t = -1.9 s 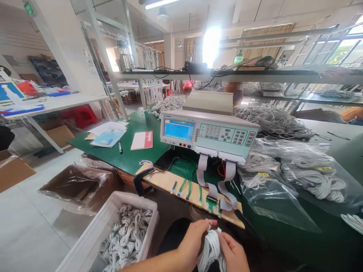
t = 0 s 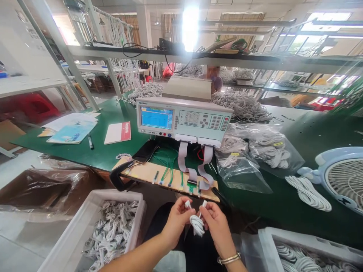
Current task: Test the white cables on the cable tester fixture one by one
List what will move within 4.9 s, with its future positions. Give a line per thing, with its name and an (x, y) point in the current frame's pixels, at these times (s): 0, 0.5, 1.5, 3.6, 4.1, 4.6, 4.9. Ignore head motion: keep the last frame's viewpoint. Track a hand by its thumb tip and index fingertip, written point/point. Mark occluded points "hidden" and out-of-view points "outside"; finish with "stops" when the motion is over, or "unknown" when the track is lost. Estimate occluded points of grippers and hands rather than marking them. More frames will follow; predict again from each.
coiled white cable: (197, 224) (199, 221) (196, 217) hidden hidden hidden hidden
coiled white cable: hidden hidden hidden hidden hidden (189, 219) (186, 227)
coiled white cable: hidden hidden hidden hidden hidden (206, 231) (212, 254)
left hand: (195, 211)/(192, 203) (194, 210)/(188, 207) (192, 198)/(193, 201) unknown
right hand: (201, 208)/(201, 210) (198, 204)/(197, 204) (199, 205)/(196, 203) outside unknown

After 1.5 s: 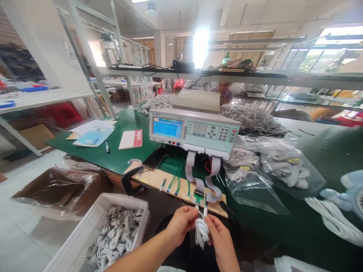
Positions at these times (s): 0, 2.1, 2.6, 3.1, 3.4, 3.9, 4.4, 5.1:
coiled white cable: hidden hidden hidden (194, 229) (191, 239) (198, 249) (195, 241) (208, 256)
coiled white cable: hidden hidden hidden (211, 244) outside (215, 265) (216, 257) hidden

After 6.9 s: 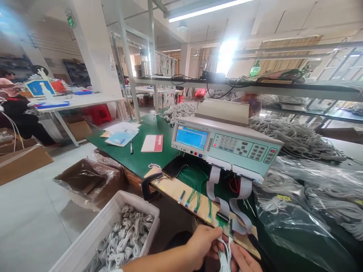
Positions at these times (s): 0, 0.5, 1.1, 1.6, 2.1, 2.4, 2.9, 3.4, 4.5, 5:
coiled white cable: (225, 256) (211, 270) hidden hidden hidden hidden hidden hidden hidden hidden
coiled white cable: hidden hidden outside outside outside outside outside outside (227, 268) outside
left hand: (221, 226)/(227, 240) (212, 245)/(219, 251) outside outside/(224, 258) (229, 263)/(226, 268) (222, 250)/(217, 250) (218, 245)/(216, 249) (221, 245)/(218, 249) (220, 228)/(228, 242) (213, 269)/(216, 268)

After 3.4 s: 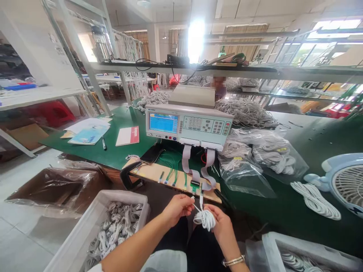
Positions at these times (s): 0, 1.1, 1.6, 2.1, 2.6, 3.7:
coiled white cable: (205, 219) (199, 214) (183, 250) hidden hidden hidden
coiled white cable: hidden hidden hidden outside (203, 232) (206, 226)
left hand: (194, 200)/(192, 203) (193, 188)/(200, 196) (189, 217)/(193, 217) (179, 251)/(183, 241) (203, 219)/(209, 224) (202, 217)/(206, 219)
right hand: (204, 209)/(202, 206) (199, 195)/(196, 198) (190, 219)/(188, 225) outside (218, 247)/(206, 238) (206, 211)/(204, 210)

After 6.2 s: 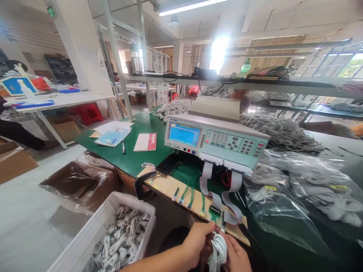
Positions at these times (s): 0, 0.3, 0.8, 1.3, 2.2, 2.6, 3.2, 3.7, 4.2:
coiled white cable: (218, 252) (215, 267) hidden hidden hidden hidden hidden hidden hidden
coiled white cable: hidden hidden hidden hidden (221, 256) (225, 266) (219, 261) (222, 263) (220, 258)
left hand: (216, 220)/(221, 233) (217, 239)/(221, 244) unknown
right hand: (220, 233)/(214, 233) (219, 246)/(216, 258) outside unknown

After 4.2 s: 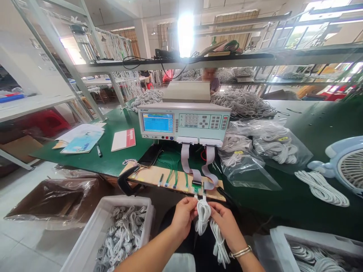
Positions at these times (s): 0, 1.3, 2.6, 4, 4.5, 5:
coiled white cable: (220, 244) (216, 229) (205, 241) (203, 220) (201, 217) (201, 213)
right hand: (208, 206)/(203, 203) (185, 229)/(181, 226) (209, 221)/(209, 223) (206, 207)/(202, 205) (206, 207)/(202, 205) (201, 197)/(197, 201)

